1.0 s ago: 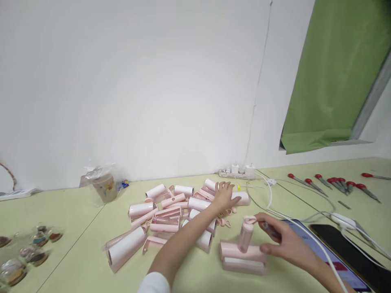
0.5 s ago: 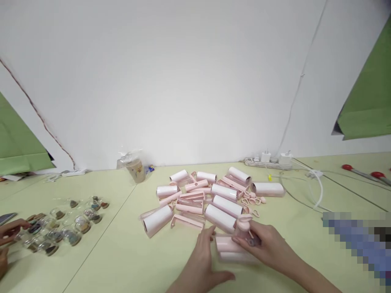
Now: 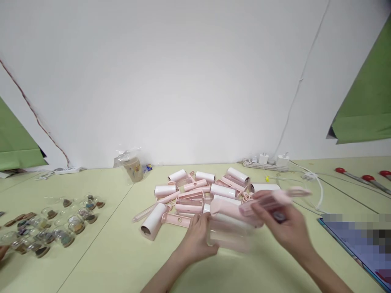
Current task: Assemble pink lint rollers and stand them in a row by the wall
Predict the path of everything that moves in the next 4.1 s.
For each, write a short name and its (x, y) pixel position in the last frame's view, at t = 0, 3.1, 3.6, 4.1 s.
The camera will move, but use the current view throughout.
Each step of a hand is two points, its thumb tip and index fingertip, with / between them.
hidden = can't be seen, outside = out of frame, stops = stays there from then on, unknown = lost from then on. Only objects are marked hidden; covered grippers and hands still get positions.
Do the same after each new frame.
white adhesive paper roll: (231, 221) (220, 275) (221, 277) (214, 235)
pink roller frame: (234, 208) (274, 240) stops
translucent pink handle tube: (269, 202) (304, 247) stops
pink hanging loop cap: (298, 194) (333, 255) stops
left hand: (216, 251)/(214, 218) (225, 243)/(225, 260) (224, 245)/(226, 260) (221, 234)/(218, 239)

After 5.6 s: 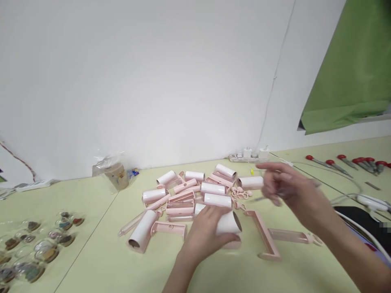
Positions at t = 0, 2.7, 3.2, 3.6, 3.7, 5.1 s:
white adhesive paper roll: (222, 223) (221, 233) stops
translucent pink handle tube: (288, 236) hidden hidden hidden (191, 203) (194, 188)
pink hanging loop cap: (314, 238) hidden hidden hidden (245, 190) hidden

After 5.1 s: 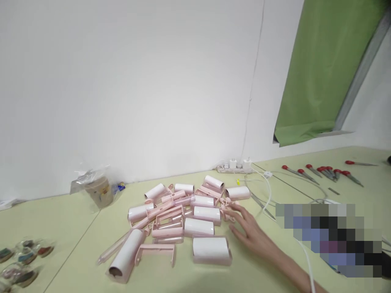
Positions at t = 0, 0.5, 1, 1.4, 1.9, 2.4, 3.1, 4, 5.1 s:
white adhesive paper roll: (211, 248) (211, 248) (211, 248) (211, 248) (224, 258) (230, 251) (247, 226) (232, 230) (231, 261)
clear pink roller cover: (212, 260) (212, 260) (212, 260) (212, 260) (225, 272) (228, 260) (218, 264) stops
round pink roller end plug: hidden hidden hidden hidden hidden hidden (239, 233) (216, 244) (206, 236)
round pink roller end plug: hidden hidden hidden hidden hidden hidden (236, 223) (219, 230) (233, 224)
right hand: (233, 227)/(225, 214) (240, 233)/(236, 226) (242, 232)/(238, 230) (231, 249)/(233, 247) (232, 265)/(229, 252) (229, 237)/(223, 252) (243, 216)/(234, 214) (234, 215)/(217, 219) (229, 242)/(223, 256)

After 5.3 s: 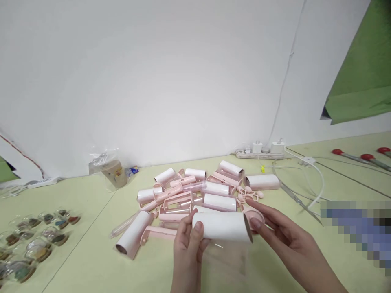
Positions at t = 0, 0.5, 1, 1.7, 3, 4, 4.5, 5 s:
white adhesive paper roll: (222, 227) (220, 227) (224, 229) (196, 218) (166, 227) (211, 228) (215, 265) outside
round pink roller end plug: (254, 216) (246, 220) (254, 226) (209, 234) hidden hidden hidden hidden
pink roller frame: (218, 181) (218, 181) (218, 181) (218, 181) (218, 174) (230, 230) (232, 258) outside
left hand: (201, 221)/(198, 212) (198, 227)/(191, 219) (200, 231)/(192, 220) (184, 205)/(195, 199) (168, 203)/(163, 198) (208, 205)/(199, 196) (234, 291)/(219, 241) outside/(226, 260)
right hand: (248, 224)/(243, 206) (250, 242)/(245, 214) (257, 245)/(248, 218) (220, 261)/(206, 236) (213, 170)/(217, 171) (217, 200)/(213, 191) (238, 259)/(235, 252) outside

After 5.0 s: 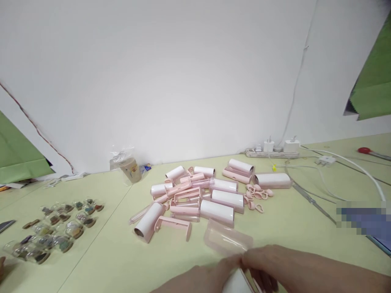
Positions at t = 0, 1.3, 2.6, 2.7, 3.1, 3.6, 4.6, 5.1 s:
white adhesive paper roll: (237, 284) (232, 253) (239, 268) (239, 268) (239, 268) (239, 268) (239, 270) hidden
clear pink roller cover: (228, 240) (224, 257) (239, 273) (239, 273) (239, 273) (239, 273) (239, 274) (242, 276)
translucent pink handle tube: (203, 183) (203, 183) (203, 183) (204, 184) (205, 191) (231, 234) (234, 240) (234, 238)
pink hanging loop cap: hidden hidden (274, 197) (273, 197) (270, 197) (272, 202) (250, 234) (254, 234)
pink roller frame: (251, 280) (232, 244) (239, 255) (239, 255) (239, 255) (239, 255) (234, 259) (238, 267)
left hand: outside/(232, 248) (233, 281)/(214, 234) (193, 189)/(198, 186) (202, 185)/(205, 182) (211, 190)/(211, 186) (242, 242)/(241, 227) (239, 285)/(237, 245) (248, 289)/(234, 243)
right hand: outside/(242, 280) (234, 251)/(219, 232) (264, 196)/(272, 195) (264, 197)/(269, 196) (262, 196)/(266, 197) (261, 202)/(263, 200) (230, 240)/(237, 238) (231, 234)/(240, 233)

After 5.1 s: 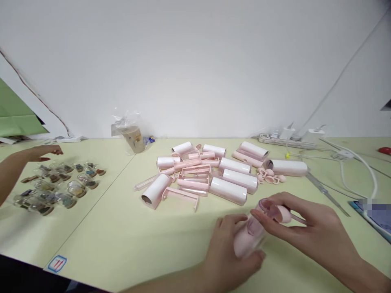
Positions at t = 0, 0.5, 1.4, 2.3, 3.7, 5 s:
white adhesive paper roll: hidden hidden (256, 253) (257, 257) hidden (218, 140)
clear pink roller cover: (250, 247) (248, 256) (256, 257) (257, 261) hidden (218, 141)
translucent pink handle tube: (259, 216) (266, 221) (255, 220) (262, 226) (269, 224) (222, 123)
pink hanging loop cap: (287, 215) (286, 227) (267, 208) (258, 203) (271, 217) (223, 114)
pink roller frame: (246, 239) (250, 246) (258, 244) (259, 247) (235, 227) (219, 135)
left hand: (258, 259)/(245, 219) (261, 285)/(241, 223) (275, 231)/(272, 223) (228, 196)/(256, 230) unknown
right hand: (257, 212)/(266, 212) (254, 221)/(263, 224) (256, 214)/(262, 217) (254, 208)/(253, 215) (254, 232)/(240, 240) (216, 117)/(218, 113)

